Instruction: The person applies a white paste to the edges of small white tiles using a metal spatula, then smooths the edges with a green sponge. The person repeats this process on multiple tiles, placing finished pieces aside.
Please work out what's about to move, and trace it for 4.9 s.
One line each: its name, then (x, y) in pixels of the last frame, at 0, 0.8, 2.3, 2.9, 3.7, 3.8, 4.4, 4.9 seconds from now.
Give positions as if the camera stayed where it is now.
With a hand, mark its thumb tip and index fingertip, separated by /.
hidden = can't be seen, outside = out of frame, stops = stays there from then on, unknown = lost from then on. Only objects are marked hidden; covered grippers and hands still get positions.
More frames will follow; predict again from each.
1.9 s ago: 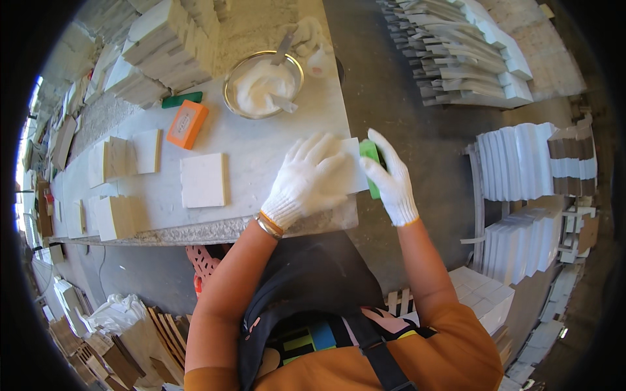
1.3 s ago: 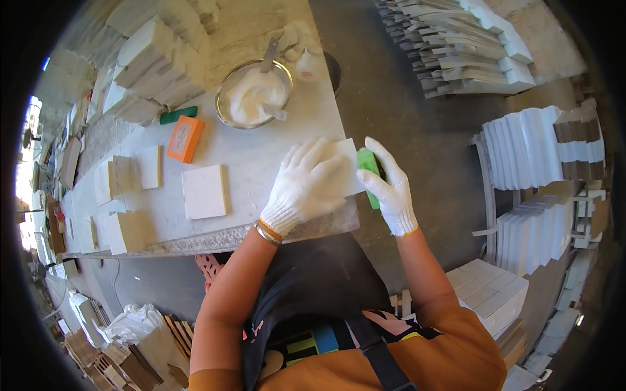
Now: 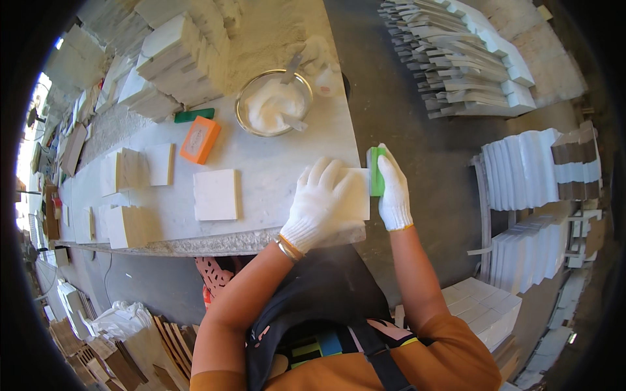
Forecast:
white square tile: (343, 194) (349, 194) (346, 194) (347, 193) (344, 195) (346, 194) (305, 213) (314, 239)
green sanding sponge: (377, 171) (381, 170) (379, 206) (380, 191) (376, 187) (378, 168) (328, 154) (294, 164)
left hand: (356, 220)/(356, 173) (359, 220)/(357, 172) (359, 220)/(357, 172) (360, 220)/(359, 171) (357, 222)/(355, 173) (356, 220)/(356, 173) (324, 235)/(304, 191) (334, 247)/(309, 219)
right hand: (384, 159)/(381, 147) (383, 159)/(383, 145) (377, 198)/(386, 172) (377, 186)/(385, 165) (372, 179)/(383, 154) (376, 157)/(381, 140) (338, 143)/(346, 120) (328, 219)/(334, 164)

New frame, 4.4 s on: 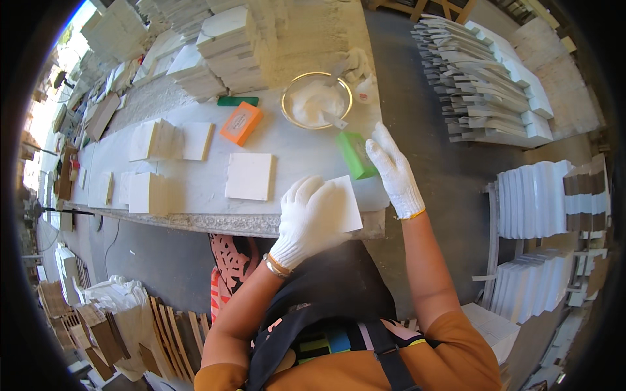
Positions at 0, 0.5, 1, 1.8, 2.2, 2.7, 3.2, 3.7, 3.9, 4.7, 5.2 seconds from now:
white square tile: (332, 205) (340, 226) (361, 239) (371, 238) (388, 238) (380, 246) (369, 261) (366, 246) (363, 242) (350, 229) (321, 221)
green sanding sponge: (358, 154) (329, 156) stops
left hand: (345, 229)/(335, 183) (355, 239)/(340, 204) (371, 252)/(366, 214) (379, 264)/(376, 222) (404, 258)/(411, 216) (368, 227)/(377, 214) (365, 233)/(375, 236) (354, 222)/(365, 217) (349, 220)/(359, 213) (333, 213)/(338, 202) (298, 213)/(303, 202)
right hand: (370, 144)/(377, 127) (354, 211)/(364, 163) (390, 200)/(375, 182) (385, 251)/(375, 233) (402, 251)/(394, 235) (393, 265)/(389, 243) (411, 222)/(404, 212) (415, 225)/(399, 216) (413, 224)/(398, 215) (390, 262)/(385, 249) (334, 172)/(343, 144)

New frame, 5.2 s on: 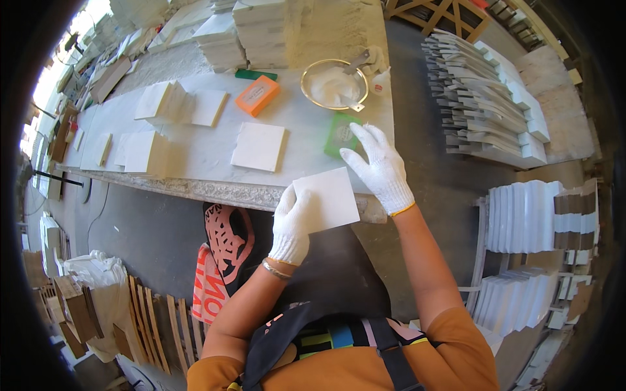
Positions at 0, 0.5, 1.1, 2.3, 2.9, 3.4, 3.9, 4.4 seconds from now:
white square tile: (326, 200) (324, 197) (374, 173) stops
green sanding sponge: (343, 136) (372, 154) (408, 178) (403, 189) (405, 157) (404, 154) (404, 147) (405, 148)
left hand: (305, 189)/(310, 181) (304, 189)/(308, 179) (368, 175)/(353, 146) (369, 201)/(380, 159) stops
right hand: (345, 153)/(356, 128) (373, 170)/(375, 146) (415, 190)/(413, 161) (395, 203)/(411, 177) (395, 171)/(412, 146) (393, 166)/(410, 141) (392, 157)/(409, 133) (395, 160)/(411, 136)

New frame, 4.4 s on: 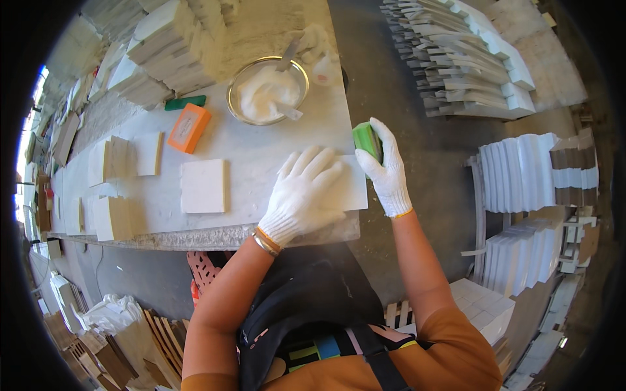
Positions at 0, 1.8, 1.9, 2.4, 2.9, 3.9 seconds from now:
white square tile: (338, 183) (341, 180) (342, 181) (342, 181) (340, 182) (308, 194)
green sanding sponge: (368, 145) (372, 145) (373, 155) (372, 141) (371, 157) (331, 125)
left hand: (335, 213)/(341, 164) (337, 207)/(344, 169) (337, 208)/(344, 168) (336, 206)/(343, 169) (335, 208)/(342, 171) (303, 229)/(283, 184)
right hand: (360, 159)/(374, 126) (366, 152)/(378, 125) (367, 160)/(380, 132) (364, 144)/(379, 118) (363, 164)/(379, 134) (334, 120)/(345, 97)

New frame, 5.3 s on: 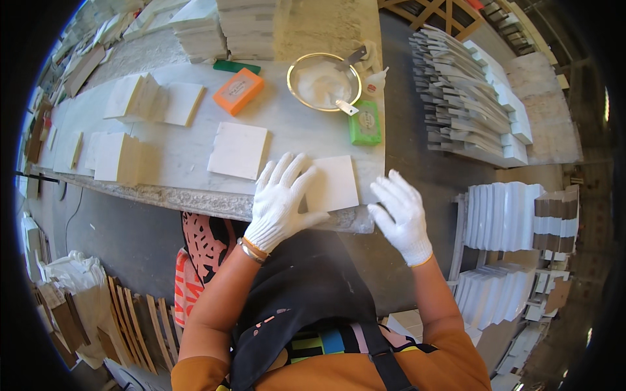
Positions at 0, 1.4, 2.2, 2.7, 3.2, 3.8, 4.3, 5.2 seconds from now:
small metal spatula: (344, 106) (341, 101) (369, 176) (362, 177) (362, 188) (358, 181) (358, 188) (351, 130)
right hand: (372, 206)/(376, 184) (357, 106)/(352, 101) (385, 185)/(380, 176) (379, 191)/(377, 179) (369, 207)/(370, 189) (369, 198)/(364, 181) (373, 205)/(366, 189) (344, 98)/(347, 95)

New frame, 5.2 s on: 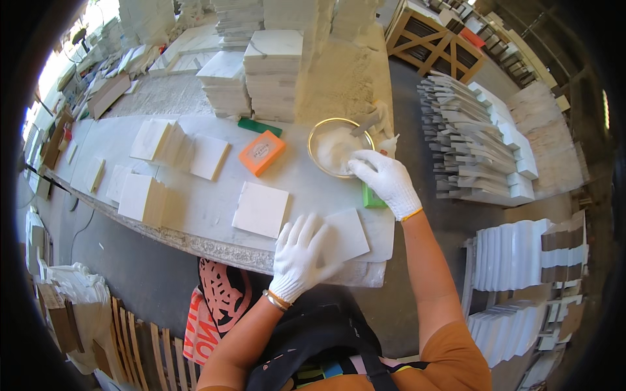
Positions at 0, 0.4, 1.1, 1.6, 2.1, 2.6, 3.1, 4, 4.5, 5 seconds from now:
white square tile: (340, 237) (340, 237) (341, 235) (340, 235) (341, 235) (341, 236) (341, 236) (330, 232) (305, 161) (311, 144)
small metal spatula: (364, 195) (360, 170) (360, 170) (360, 170) (360, 170) (360, 170) (360, 170) (359, 165) (358, 164) (355, 142)
small white glue bottle: (387, 148) (390, 149) (389, 247) (384, 247) (384, 246) (400, 233) (399, 154) (385, 145) stops
left hand: (337, 264)/(324, 226) (337, 265)/(325, 227) (336, 262)/(324, 223) (338, 262)/(324, 223) (339, 261)/(324, 223) (337, 263)/(324, 223) (336, 266)/(322, 226) (328, 257)/(322, 211) (307, 181)/(306, 132) (320, 151)/(332, 124)
right hand: (358, 163)/(360, 158) (385, 150)/(392, 139) (381, 257)/(384, 239) (378, 256)/(380, 241) (377, 255)/(379, 241) (394, 240)/(396, 224) (392, 158)/(395, 151) (363, 167)/(360, 160) (366, 163)/(358, 160) (365, 153)/(361, 141)

